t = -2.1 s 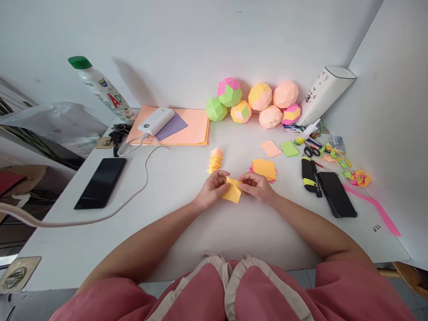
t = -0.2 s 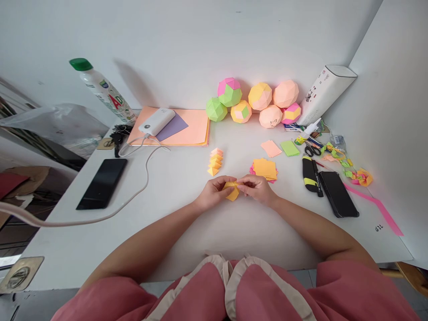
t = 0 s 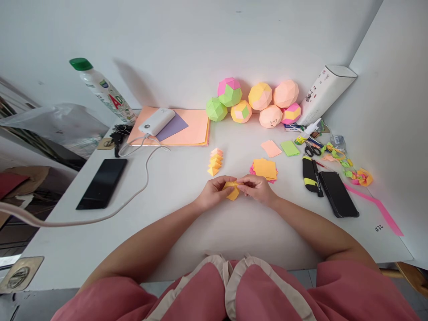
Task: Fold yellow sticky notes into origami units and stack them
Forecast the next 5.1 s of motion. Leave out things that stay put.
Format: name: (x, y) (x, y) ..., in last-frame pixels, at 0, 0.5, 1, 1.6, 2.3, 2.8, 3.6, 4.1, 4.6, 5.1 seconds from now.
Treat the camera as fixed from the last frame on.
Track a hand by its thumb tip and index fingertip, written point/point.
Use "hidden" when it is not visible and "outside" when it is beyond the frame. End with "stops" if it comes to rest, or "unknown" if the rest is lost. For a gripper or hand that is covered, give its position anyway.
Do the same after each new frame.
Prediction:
left hand: (234, 188)/(236, 181) (234, 188)/(235, 181) (235, 188)/(235, 182) (235, 188)/(235, 181) (236, 188)/(237, 186) (234, 186)/(236, 186) (233, 186)/(235, 186) (234, 185)/(235, 186) (234, 187)/(235, 189) (235, 188)/(234, 191)
right hand: (239, 187)/(236, 184) (239, 187)/(236, 184) (239, 187)/(235, 184) (239, 188)/(235, 186) (237, 190)/(235, 190) (238, 188)/(234, 186) (238, 187)/(233, 186) (238, 187)/(234, 187) (239, 188)/(238, 192) (238, 190)/(239, 193)

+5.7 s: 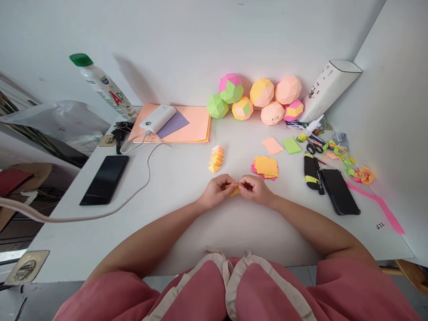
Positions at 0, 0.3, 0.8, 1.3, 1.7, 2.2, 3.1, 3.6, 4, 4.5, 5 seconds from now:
yellow folded sticky note: (235, 191) (236, 190) (236, 191) (236, 189) (236, 188) (237, 186) (237, 179) (236, 182) stops
left hand: (237, 185)/(234, 189) (237, 186)/(234, 189) (237, 186)/(233, 189) (237, 185)/(233, 188) (235, 183)/(231, 186) (230, 176)/(221, 185) (231, 177)/(229, 184) (236, 183)/(231, 177) (237, 187)/(237, 178) stops
right hand: (240, 189)/(243, 191) (240, 190)/(242, 191) (240, 190)/(242, 191) (239, 188)/(243, 190) (241, 185)/(244, 189) (244, 181)/(248, 186) (241, 183)/(240, 182) (242, 184)/(239, 185) (242, 184)/(238, 176) (242, 184)/(241, 179) (241, 185)/(240, 182)

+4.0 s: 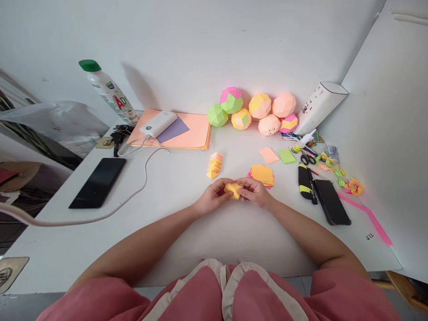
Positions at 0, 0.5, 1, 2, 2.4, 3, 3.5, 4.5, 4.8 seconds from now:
left hand: (233, 194)/(234, 184) (233, 193)/(234, 186) (233, 193)/(234, 187) (234, 194)/(235, 188) (234, 194)/(233, 190) (234, 193)/(233, 191) (234, 191)/(236, 192) (230, 194)/(234, 201) (233, 193)/(236, 198)
right hand: (238, 190)/(234, 183) (238, 191)/(237, 186) (237, 192)/(236, 188) (236, 193)/(234, 189) (236, 192)/(233, 192) (237, 193)/(234, 194) (236, 193)/(232, 188) (237, 193)/(236, 195) (237, 191)/(240, 193)

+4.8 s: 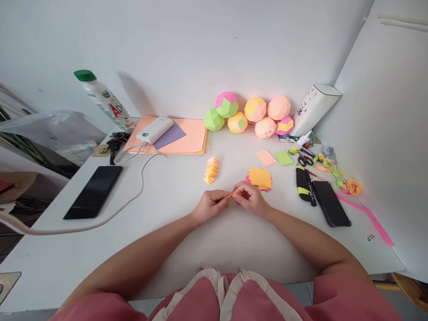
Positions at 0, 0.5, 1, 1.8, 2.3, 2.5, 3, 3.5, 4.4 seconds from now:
left hand: (230, 198)/(234, 203) (231, 199)/(236, 197) (232, 199)/(236, 197) (231, 197)/(234, 197) (230, 196)/(234, 200) (232, 198)/(234, 201) (231, 196)/(229, 203) (228, 192)/(222, 202) (226, 190)/(226, 184)

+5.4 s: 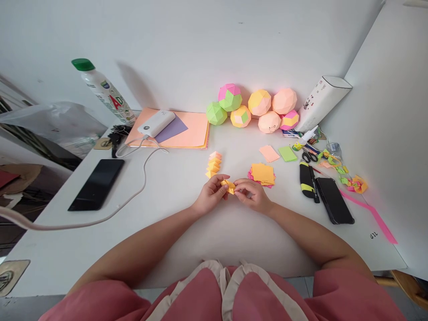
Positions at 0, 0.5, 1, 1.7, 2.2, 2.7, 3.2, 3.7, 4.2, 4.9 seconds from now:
left hand: (228, 185)/(228, 179) (232, 190)/(232, 181) (230, 187)/(233, 186) (232, 191)/(236, 192) (228, 184)/(229, 192) (232, 184)/(232, 195) (236, 188)/(238, 194) (236, 190)/(240, 194) (236, 191)/(239, 197) (238, 192)/(237, 197)
right hand: (237, 193)/(236, 194) (241, 189)/(241, 190) (238, 193)/(236, 192) (238, 191)/(236, 193) (244, 187)/(240, 187) (239, 194)/(232, 195) (238, 193)/(232, 195) (236, 190)/(237, 192) stops

